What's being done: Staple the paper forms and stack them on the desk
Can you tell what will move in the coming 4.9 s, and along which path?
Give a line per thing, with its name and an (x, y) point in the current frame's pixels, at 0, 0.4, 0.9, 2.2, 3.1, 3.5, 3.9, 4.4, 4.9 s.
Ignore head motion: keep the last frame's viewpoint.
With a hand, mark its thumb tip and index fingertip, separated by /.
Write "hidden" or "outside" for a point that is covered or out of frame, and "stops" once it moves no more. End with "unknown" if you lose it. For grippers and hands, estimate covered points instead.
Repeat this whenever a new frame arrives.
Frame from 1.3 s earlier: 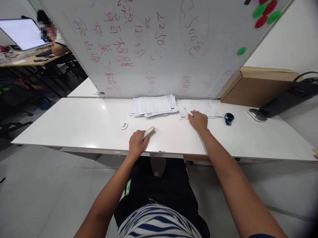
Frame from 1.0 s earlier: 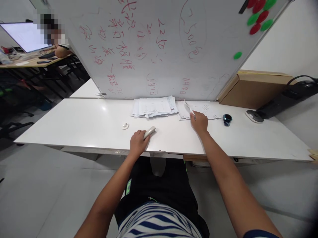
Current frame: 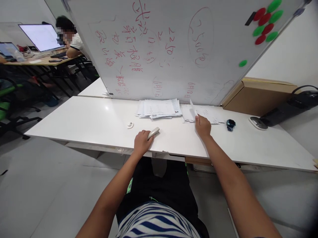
paper forms with handwritten notes: (201, 112) (202, 113) (197, 114) (178, 169) (176, 139) stops
left hand: (152, 136)/(151, 134) (152, 136)/(151, 134) (152, 136)/(151, 134) (153, 137)/(153, 132) (147, 137)/(155, 129) (149, 137)/(156, 130) (154, 131)/(157, 131) (156, 133)/(157, 128) (155, 133)/(156, 131)
right hand: (197, 117)/(196, 114) (190, 121)/(195, 113) (200, 120)/(197, 116) (192, 152)/(190, 149) (175, 125)/(174, 124) (177, 122)/(175, 121) (175, 123)/(174, 122) stops

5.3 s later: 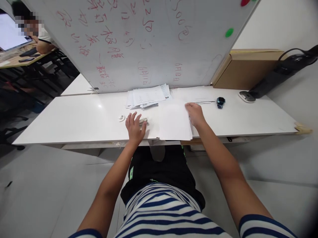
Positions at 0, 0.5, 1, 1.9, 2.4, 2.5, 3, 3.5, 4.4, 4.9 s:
paper forms with handwritten notes: (174, 120) (184, 132) (186, 132) (175, 116) (167, 122) (169, 116) (173, 129) (164, 140) (170, 140) (166, 139)
left hand: (146, 124)/(143, 117) (179, 155)/(179, 137) (162, 148)/(168, 145) (159, 121)/(160, 119) (157, 124)/(158, 125) (158, 125)/(159, 124) (181, 147)/(170, 124) (156, 133)/(160, 131) (139, 122)/(142, 121) (139, 121)/(142, 119)
right hand: (185, 106)/(183, 109) (198, 141)/(194, 142) (202, 140)/(201, 136) (186, 119)/(186, 115) (175, 127)/(174, 128) (174, 130)/(174, 129) (176, 151)/(180, 140) (186, 148)/(190, 143) (185, 146)/(183, 148) (180, 145)/(178, 147)

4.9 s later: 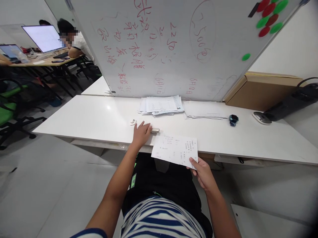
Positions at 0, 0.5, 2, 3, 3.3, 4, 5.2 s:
paper forms with handwritten notes: (175, 149) (175, 147) (176, 146) (188, 145) (185, 141) (160, 104) (163, 103)
left hand: (151, 126)/(153, 125) (165, 119)/(162, 117) (164, 118)/(163, 116) (153, 127)/(154, 131) stops
right hand: (190, 157)/(187, 159) (190, 154)/(187, 157) (190, 155)/(187, 157) (201, 157)/(200, 152) (199, 153)/(198, 148) (173, 106)/(174, 104) (195, 114)/(199, 112)

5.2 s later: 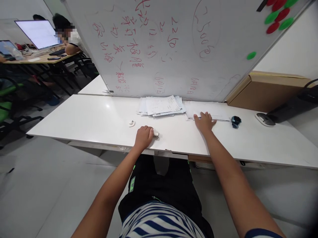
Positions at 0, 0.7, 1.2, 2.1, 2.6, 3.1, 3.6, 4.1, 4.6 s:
mostly blank white paper forms: (208, 110) (204, 110) (201, 118) (207, 170) (194, 172) (197, 145) (192, 137) (184, 132) (182, 131)
left hand: (152, 130)/(153, 131) (153, 129)/(153, 131) (155, 136)/(154, 128) (205, 199)/(198, 163) (181, 168)/(172, 137) (173, 144)/(171, 136) (173, 140)/(174, 138) (168, 133)/(169, 134) (168, 134)/(168, 134)
right hand: (197, 115)/(200, 113) (203, 114)/(201, 113) (209, 132)/(206, 124) (197, 177)/(193, 161) (212, 180)/(198, 167) (212, 153)/(211, 142) (200, 142)/(199, 141) (203, 148)/(202, 143) (200, 147)/(195, 141)

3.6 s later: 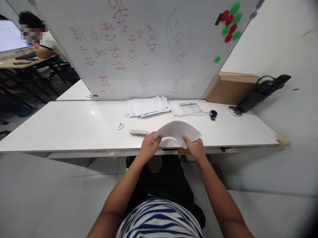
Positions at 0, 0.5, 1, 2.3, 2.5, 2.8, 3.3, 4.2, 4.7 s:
mostly blank white paper forms: (177, 131) (170, 128) (168, 127) (168, 131) (170, 131) (175, 131) (173, 130) (178, 147) (170, 146)
left hand: (161, 136)/(162, 135) (156, 131)/(157, 132) (156, 132)/(157, 132) (151, 133)/(153, 133) (154, 134)/(155, 134) (161, 134)/(161, 130) (162, 133)/(162, 136) (156, 145)/(159, 138) (156, 140)/(158, 139)
right hand: (184, 136)/(185, 135) (188, 141)/(187, 137) (186, 140)/(181, 135) (188, 140)/(185, 132) (191, 136)/(196, 123) (186, 132)/(186, 127) (181, 136)/(180, 134) (181, 154)/(183, 142) (192, 152)/(191, 147)

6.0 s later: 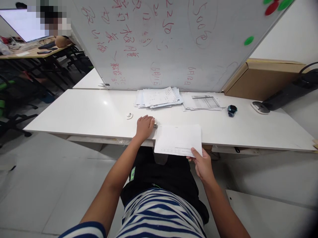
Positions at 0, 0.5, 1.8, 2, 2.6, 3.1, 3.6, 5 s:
mostly blank white paper forms: (178, 140) (174, 139) (174, 138) (174, 138) (175, 139) (195, 137) (191, 134) (158, 98)
right hand: (192, 148)/(191, 146) (187, 146)/(187, 145) (186, 146)/(186, 145) (186, 146)/(186, 145) (188, 147)/(186, 146) (208, 147)/(208, 146) (204, 143)/(204, 143) (190, 107)/(190, 102)

